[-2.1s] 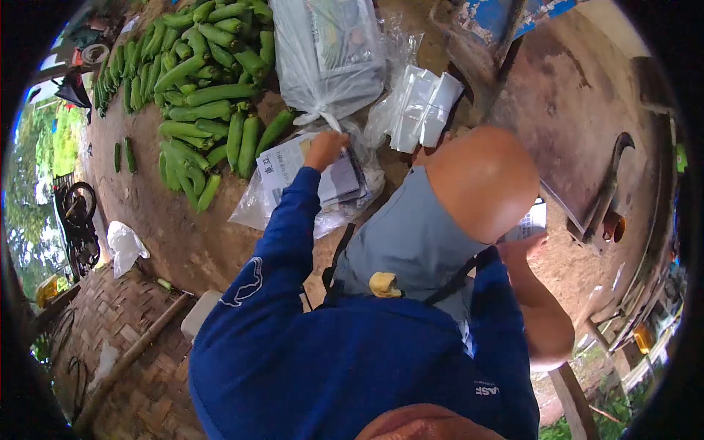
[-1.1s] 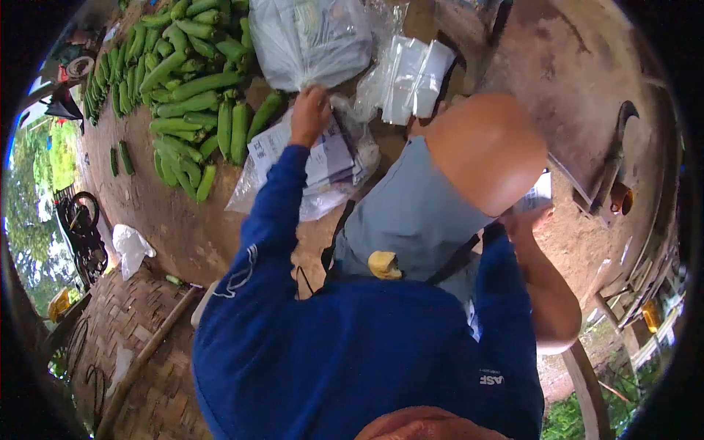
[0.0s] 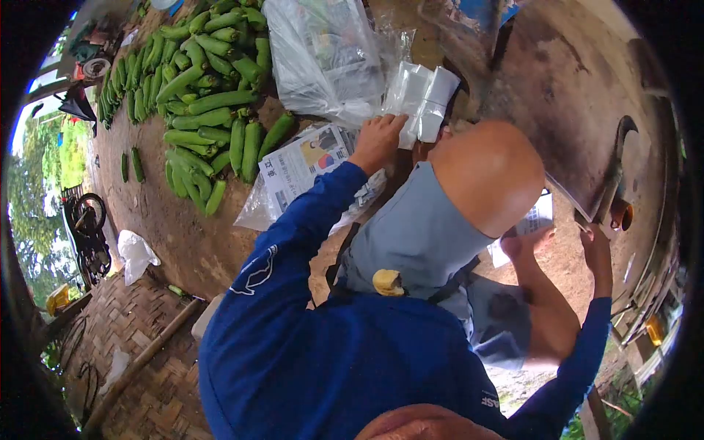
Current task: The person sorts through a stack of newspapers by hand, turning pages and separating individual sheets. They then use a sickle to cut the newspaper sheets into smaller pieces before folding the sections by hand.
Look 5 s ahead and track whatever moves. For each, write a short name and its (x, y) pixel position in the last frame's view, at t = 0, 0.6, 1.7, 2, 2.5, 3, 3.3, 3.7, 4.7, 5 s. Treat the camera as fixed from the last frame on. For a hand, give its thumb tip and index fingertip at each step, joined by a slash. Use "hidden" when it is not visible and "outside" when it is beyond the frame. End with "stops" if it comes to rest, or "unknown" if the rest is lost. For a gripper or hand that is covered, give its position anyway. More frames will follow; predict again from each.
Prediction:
left hand: (394, 134)/(402, 119) (314, 99)/(302, 101) (347, 100)/(344, 113) (329, 126)/(330, 135) (321, 142)/(317, 141) (327, 144)/(325, 139) (320, 130)/(309, 126) (288, 98)/(305, 96) (306, 90)/(297, 84) (298, 88)/(286, 79)
right hand: (584, 233)/(587, 223) (582, 237)/(585, 234) (523, 248)/(529, 240) (522, 231)/(530, 229) (518, 237)/(529, 232) (520, 236)/(536, 231) (521, 235)/(540, 228) (521, 235)/(543, 228) stops

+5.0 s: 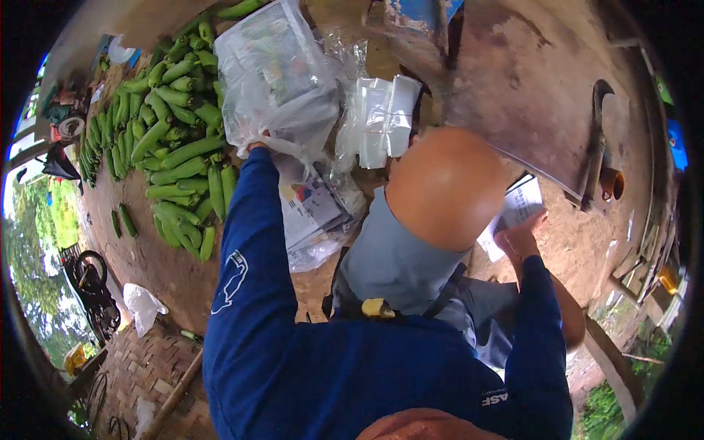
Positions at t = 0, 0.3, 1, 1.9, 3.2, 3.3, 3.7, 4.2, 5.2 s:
large translucent plastic bag: (276, 82) (277, 79) (282, 93) (323, 62) stops
thick stack of newspapers: hidden (269, 71) (275, 112) (265, 185) (651, 228) (651, 210) (654, 215) (635, 260) (611, 245)
left hand: (262, 125)/(250, 118) (257, 119)/(244, 109) (263, 176)/(261, 161) (219, 223)/(220, 219) unknown
right hand: (511, 225)/(537, 213) (512, 219)/(533, 212) (515, 223)/(538, 210) (551, 234)/(555, 210) (651, 267)/(647, 244) (644, 254)/(640, 235) (645, 230)/(648, 217) (634, 255)/(643, 236) (644, 272)/(641, 248)

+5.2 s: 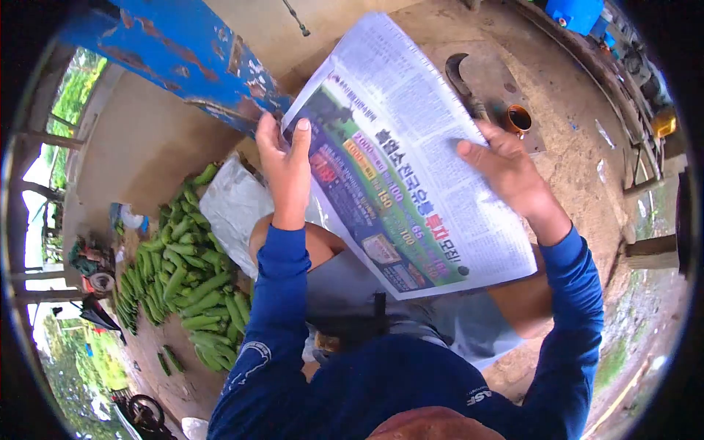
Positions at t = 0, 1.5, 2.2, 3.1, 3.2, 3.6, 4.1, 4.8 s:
thick stack of newspapers: (401, 170) (400, 159) (392, 123) (382, 113) (381, 113) (378, 116) (380, 118) (361, 110)
left hand: (309, 121)/(280, 107) (332, 152)/(349, 130) (351, 107)/(350, 94) (325, 110)/(320, 102) (323, 115)/(319, 107) (299, 118)/(298, 111) (297, 123)/(299, 119) (358, 113)/(359, 120)
right hand: (462, 145)/(448, 137) (443, 144)/(433, 153) (458, 123)/(446, 137) (362, 157)/(367, 132) (353, 159)/(361, 130) (366, 166)/(366, 140) (370, 160)/(372, 149) (401, 115)/(397, 114)

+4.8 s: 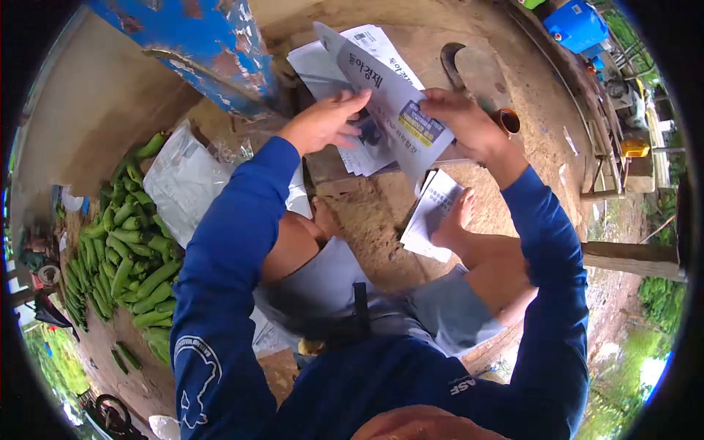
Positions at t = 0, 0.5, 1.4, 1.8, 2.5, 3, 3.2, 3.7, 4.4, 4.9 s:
thin newspaper section with green advert: (387, 104) (441, 116) (371, 134) (444, 168) (482, 167) (428, 159) (415, 129) (418, 120) (415, 124) (399, 165)
left hand: (370, 91)/(356, 97) (428, 148)/(412, 93) (323, 55)/(367, 68) (264, 46)/(352, 61) (402, 166)/(410, 141) (349, 95)/(363, 98) (361, 108)/(366, 99) (345, 94)/(350, 81) (308, 102)/(311, 94) (343, 147)/(350, 129)
right hand: (422, 104)/(411, 100) (466, 81)/(442, 75) (443, 128)/(423, 113) (492, 99)/(474, 98) (539, 149)/(528, 139) (482, 120)/(468, 119) (485, 121)/(470, 117) (486, 133)/(473, 128) (475, 124)/(464, 124) (459, 129)/(453, 114)

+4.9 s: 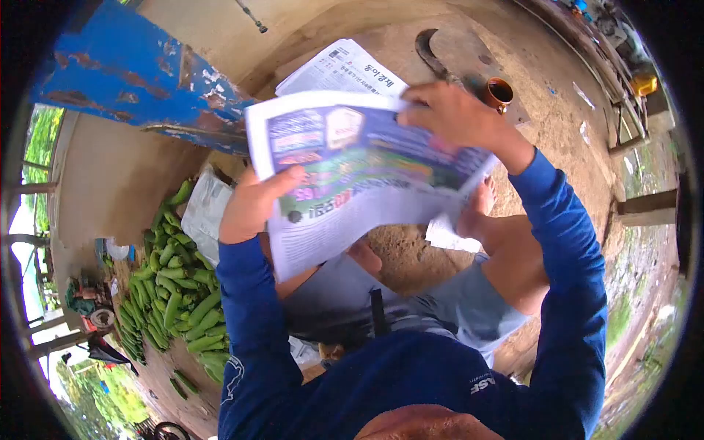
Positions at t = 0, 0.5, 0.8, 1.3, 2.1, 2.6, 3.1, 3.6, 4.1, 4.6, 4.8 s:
thin newspaper section with green advert: (357, 170) (335, 144) (367, 146) (369, 152) (319, 155) (419, 121) (402, 140) (398, 144) stops
left hand: (297, 169)/(304, 152) (298, 151)/(303, 135) (362, 168)/(371, 156) (373, 173)/(375, 161) (256, 194)/(254, 151) (367, 136)/(342, 99) (416, 159)/(391, 111) (402, 160)/(384, 116) (402, 168)/(378, 122) (375, 159)/(372, 124) (379, 160)/(377, 125)
right hand: (411, 118)/(407, 105) (408, 147)/(399, 118) (379, 193)/(371, 149) (382, 176)/(377, 171) (418, 104)/(409, 112) (427, 90)/(411, 91) (416, 130)/(392, 113) (407, 130)/(389, 113) (411, 130)/(386, 120) stops

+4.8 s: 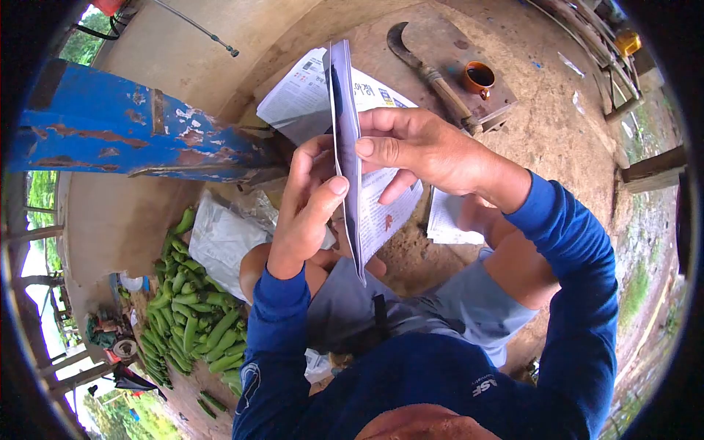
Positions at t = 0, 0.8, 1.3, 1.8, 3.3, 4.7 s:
thin newspaper section with green advert: (350, 159) (351, 166) (352, 168) (353, 168) (319, 94) (347, 122)
left hand: (338, 177)/(336, 139) (346, 183)/(342, 140) (349, 182)/(344, 140) (358, 184)/(344, 142) (262, 127)/(264, 117) (319, 172)/(316, 176)
right hand: (361, 147)/(343, 135) (361, 141)/(348, 138) (361, 140)/(349, 143) (357, 152)/(349, 141) (393, 5)/(385, 17) (404, 128)/(407, 130)

